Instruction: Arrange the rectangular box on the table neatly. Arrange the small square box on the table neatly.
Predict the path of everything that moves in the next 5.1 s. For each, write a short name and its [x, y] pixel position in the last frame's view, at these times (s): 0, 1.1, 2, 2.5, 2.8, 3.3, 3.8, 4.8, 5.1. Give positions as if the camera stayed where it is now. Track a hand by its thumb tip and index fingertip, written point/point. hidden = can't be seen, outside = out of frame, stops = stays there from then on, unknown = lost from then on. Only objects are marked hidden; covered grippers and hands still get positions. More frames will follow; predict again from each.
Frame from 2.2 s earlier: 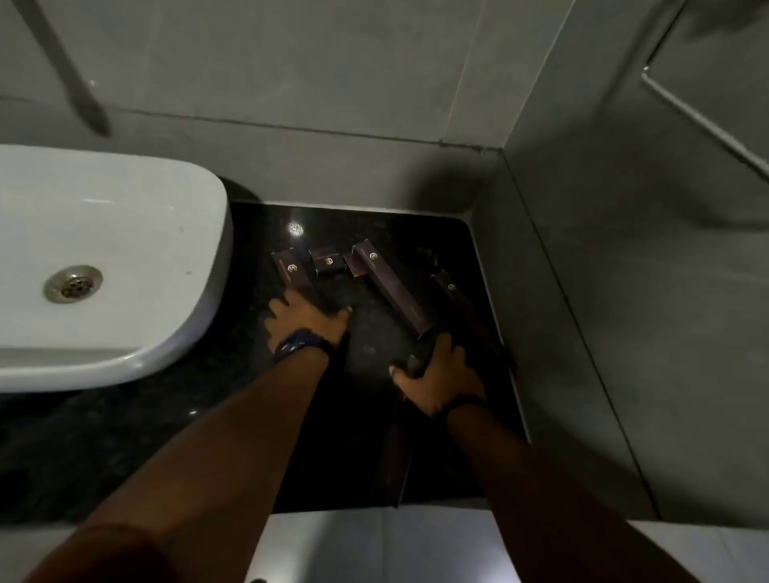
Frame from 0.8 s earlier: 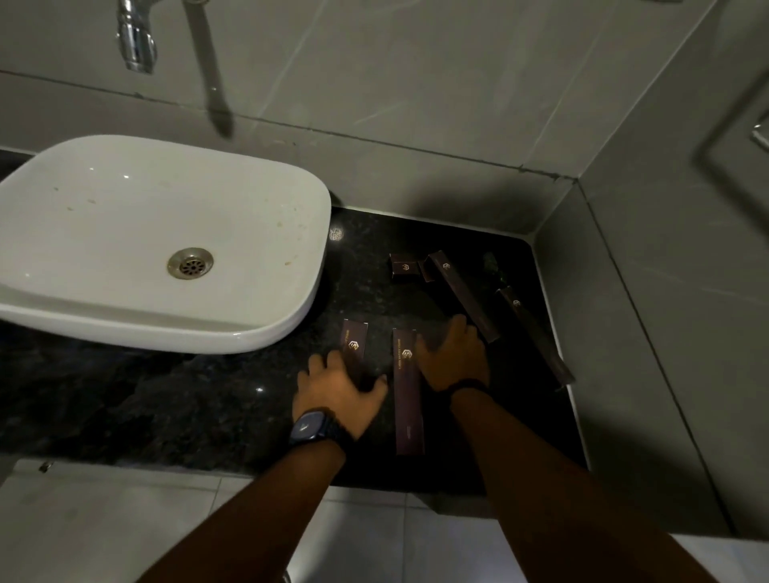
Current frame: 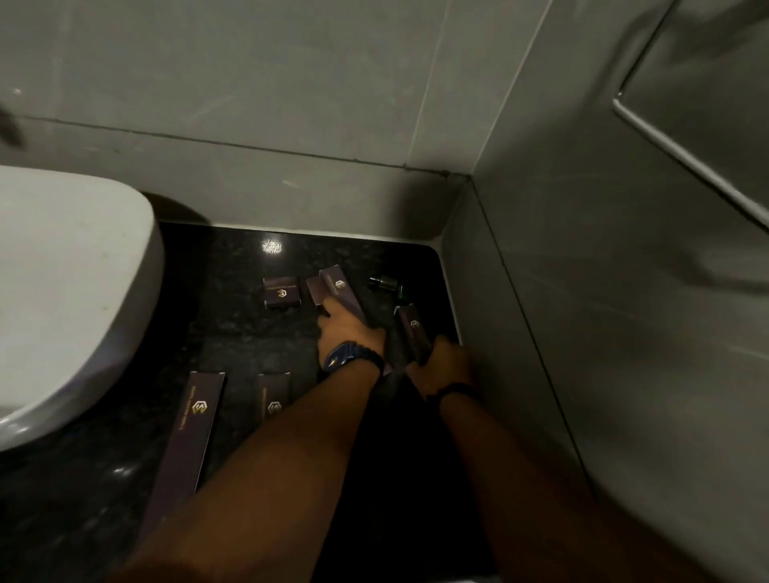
narrow long brown box: [354, 313] [367, 427] [370, 443] stops
narrow long brown box: [427, 355] [428, 425] [427, 433] stops
small square reddish-brown box: [317, 290] [317, 290] [317, 290] [317, 290] [317, 290] [317, 290] [317, 290] [350, 300] [334, 300]
small yellow-green bottle: [381, 282] [381, 282] [390, 283] [394, 283] [382, 283] [390, 279] [389, 308] hidden hidden
small dark green bottle: [401, 292] [401, 292] [405, 290] [431, 304] [435, 315] [431, 315] [426, 315] hidden hidden
left hand: [387, 324]/[335, 305] [405, 459]/[351, 412] [394, 289]/[391, 273] [400, 295]/[397, 286] [401, 295]/[394, 280] [398, 290]/[390, 275] [393, 313]/[393, 303] [302, 308]/[291, 265] [292, 311]/[281, 285]
right hand: [411, 365]/[429, 353] [404, 422]/[442, 405] [397, 288]/[404, 288] [418, 308]/[424, 302] [422, 322]/[427, 316] [419, 321]/[425, 313] [413, 322]/[418, 317] [348, 304]/[362, 277] [314, 312]/[337, 292]

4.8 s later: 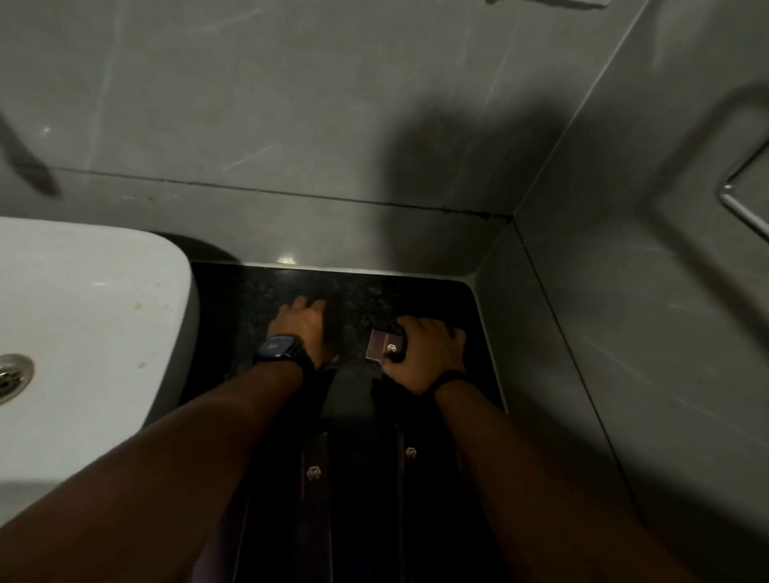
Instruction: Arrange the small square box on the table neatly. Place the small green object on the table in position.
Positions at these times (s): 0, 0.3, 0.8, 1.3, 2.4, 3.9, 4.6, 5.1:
wide long brown box: [223, 541] [223, 541] [223, 541] [223, 541] [240, 545] [247, 552] stops
wide long brown box: [315, 517] [315, 517] [315, 517] [315, 517] [323, 540] [325, 564] stops
small square brown box: [308, 338] [312, 344] [279, 362] [281, 365] [270, 386] [275, 374] [279, 378] [273, 381]
small square reddish-brown box: [384, 347] [367, 345] [332, 362] [329, 367] [326, 387] [328, 372] [322, 375] [319, 377]
left hand: [336, 358]/[323, 310] [325, 359]/[312, 329] [288, 374]/[282, 341] [288, 405]/[281, 339] [269, 577]/[228, 532] [279, 392]/[272, 359] [269, 424]/[276, 346] [262, 404]/[257, 364]
right hand: [384, 355]/[398, 324] [348, 361]/[369, 336] [316, 377]/[335, 354] [306, 388]/[340, 344] [292, 556]/[350, 472] [327, 397]/[331, 352] [323, 401]/[321, 349] [319, 404]/[315, 351]

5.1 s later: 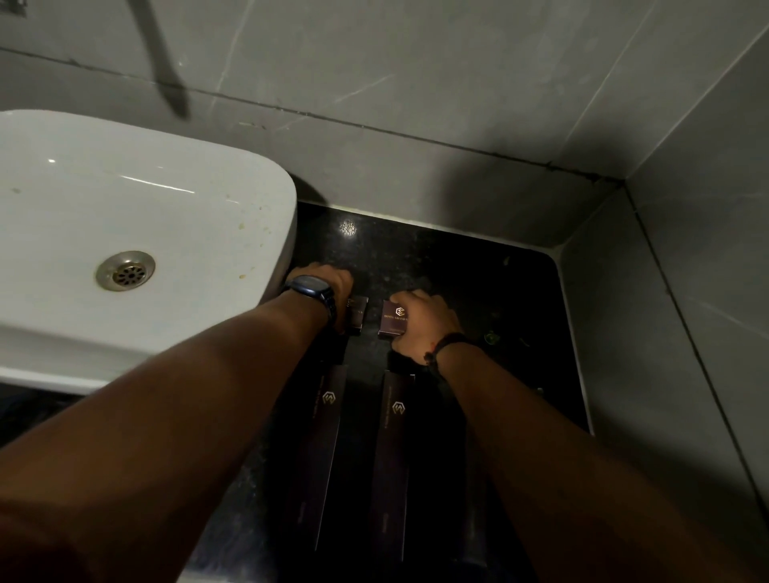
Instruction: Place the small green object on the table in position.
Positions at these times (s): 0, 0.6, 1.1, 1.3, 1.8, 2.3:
narrow long brown box: [477, 493] [477, 493] [477, 493] [477, 493] [477, 493] [497, 492]
small dark green bottle: hidden [542, 332] [529, 335] [527, 335] [537, 368] [542, 371]
left hand: [343, 331]/[339, 295] [474, 337]/[464, 293] [510, 334]/[510, 321] [503, 335]/[500, 321] [500, 392]/[467, 347] [512, 501]/[475, 452]
right hand: [393, 344]/[394, 295] [533, 333]/[549, 305] [522, 344]/[523, 330] [517, 344]/[522, 328] [517, 382]/[546, 359] [534, 498]/[552, 468]

